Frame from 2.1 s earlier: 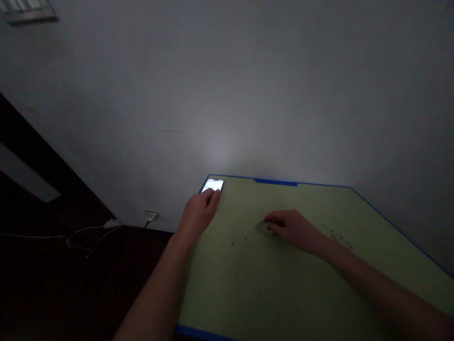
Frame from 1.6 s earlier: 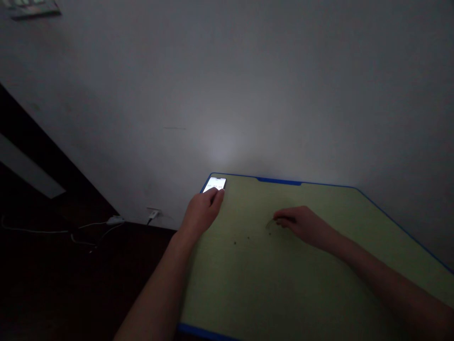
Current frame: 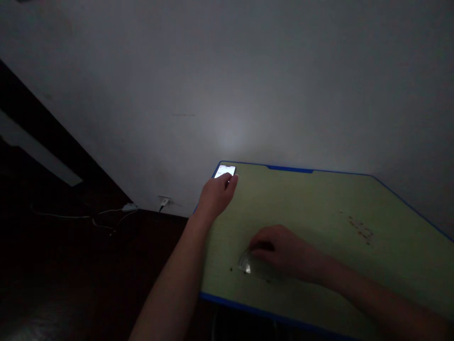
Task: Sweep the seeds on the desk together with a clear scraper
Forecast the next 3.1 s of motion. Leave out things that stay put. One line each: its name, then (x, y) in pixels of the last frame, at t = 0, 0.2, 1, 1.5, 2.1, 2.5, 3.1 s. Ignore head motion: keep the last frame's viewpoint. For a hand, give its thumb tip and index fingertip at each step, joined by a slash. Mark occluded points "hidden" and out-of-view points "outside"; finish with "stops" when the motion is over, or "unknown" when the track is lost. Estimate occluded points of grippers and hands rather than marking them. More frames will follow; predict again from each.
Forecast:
clear plastic scraper: (253, 264) (253, 287) (225, 274) (272, 252) (287, 227) (281, 215) (290, 235)
right hand: (256, 253)/(250, 256) (258, 277)/(252, 282) (226, 259)/(223, 273) (274, 240)/(271, 247) (289, 218)/(288, 221) (286, 207)/(285, 208) (292, 226)/(290, 226)

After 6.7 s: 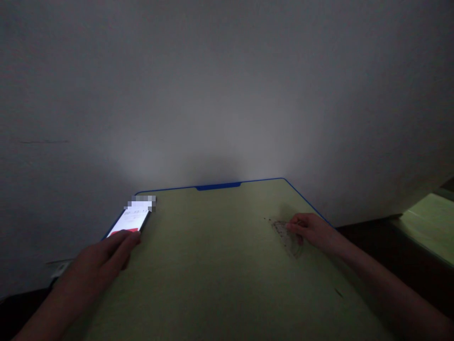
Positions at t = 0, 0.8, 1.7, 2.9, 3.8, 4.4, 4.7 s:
clear plastic scraper: (287, 238) (248, 205) (270, 279) (270, 305) outside (298, 324) (298, 323)
left hand: (139, 235)/(140, 239) (141, 237)/(143, 246) (147, 238)/(143, 253) (151, 237)/(144, 254) (152, 237)/(148, 250) stops
right hand: (287, 224)/(292, 233) (244, 197)/(246, 200) (283, 284)/(258, 280) (265, 298)/(260, 309) outside (299, 310)/(290, 312) (300, 308)/(289, 310)

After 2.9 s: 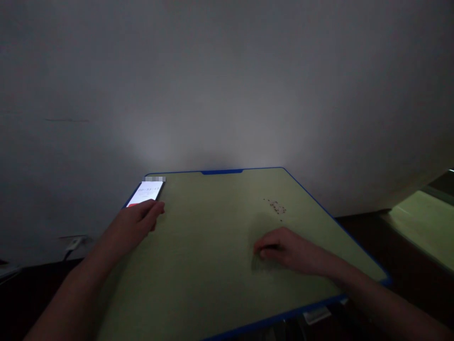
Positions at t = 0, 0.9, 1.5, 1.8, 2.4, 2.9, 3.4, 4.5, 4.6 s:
clear plastic scraper: (265, 260) (273, 302) (287, 274) (287, 272) (271, 298) (301, 220) (267, 209) (276, 198) (279, 197)
right hand: (261, 256)/(257, 264) (269, 290)/(261, 300) (288, 264)/(281, 266) (289, 261)/(281, 264) (273, 286)/(262, 287) (301, 218)/(298, 218) (270, 198)/(269, 200) (275, 190)/(276, 193) (279, 192)/(280, 194)

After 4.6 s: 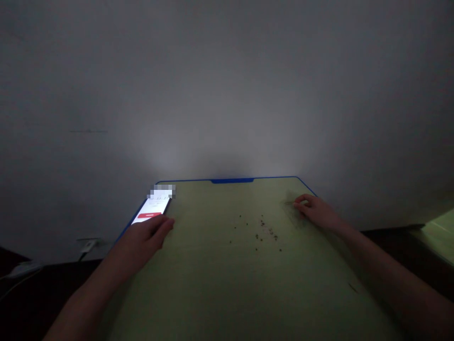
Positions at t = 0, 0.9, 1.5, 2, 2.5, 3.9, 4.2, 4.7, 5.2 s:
clear plastic scraper: (295, 210) (295, 247) (291, 255) (299, 271) (286, 282) (258, 253) (264, 264) (280, 309) outside
right hand: (295, 204)/(296, 207) (289, 238)/(289, 242) (286, 246)/(285, 252) (296, 263)/(294, 270) (287, 275)/(282, 283) (256, 240)/(252, 247) (259, 252)/(255, 260) (274, 290)/(273, 304) (286, 322)/(283, 340)

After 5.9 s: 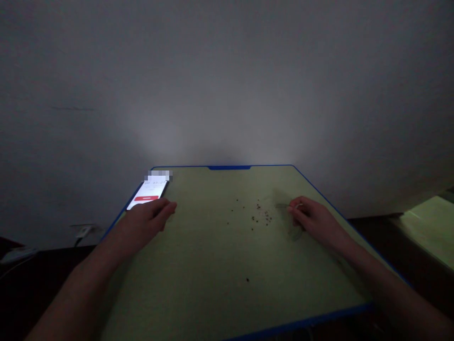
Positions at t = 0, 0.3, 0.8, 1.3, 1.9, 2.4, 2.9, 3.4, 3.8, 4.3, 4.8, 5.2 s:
clear plastic scraper: (292, 219) (275, 213) (245, 219) (283, 201) (256, 180) (247, 209) (260, 216) (268, 234) (277, 220) (249, 236) (268, 260) (272, 237)
right hand: (289, 208)/(290, 213) (272, 203)/(272, 206) (249, 205)/(248, 207) (283, 194)/(282, 198) (251, 175)/(251, 174) (242, 203)/(240, 207) (256, 204)/(256, 210) (266, 220)/(264, 225) (274, 208)/(271, 212) (258, 236)/(241, 237) (287, 281)/(258, 274) (272, 231)/(259, 231)

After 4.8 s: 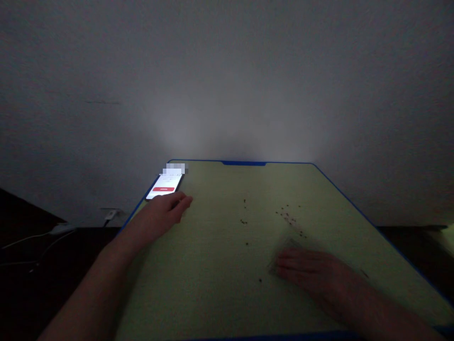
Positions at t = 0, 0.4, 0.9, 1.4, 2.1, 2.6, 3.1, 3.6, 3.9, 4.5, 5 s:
clear plastic scraper: (282, 260) (288, 238) (273, 264) (291, 314) (302, 317) (308, 212) (267, 203) (268, 219) (269, 232) (283, 211) (254, 227)
right hand: (301, 285)/(271, 274) (288, 231)/(273, 230) (273, 256)/(262, 256) (289, 301)/(278, 301) (303, 303)/(294, 311) (306, 202)/(307, 202) (264, 196)/(263, 196) (263, 202)/(260, 203) (268, 223)/(262, 224) (284, 208)/(278, 207) (262, 225)/(246, 225)

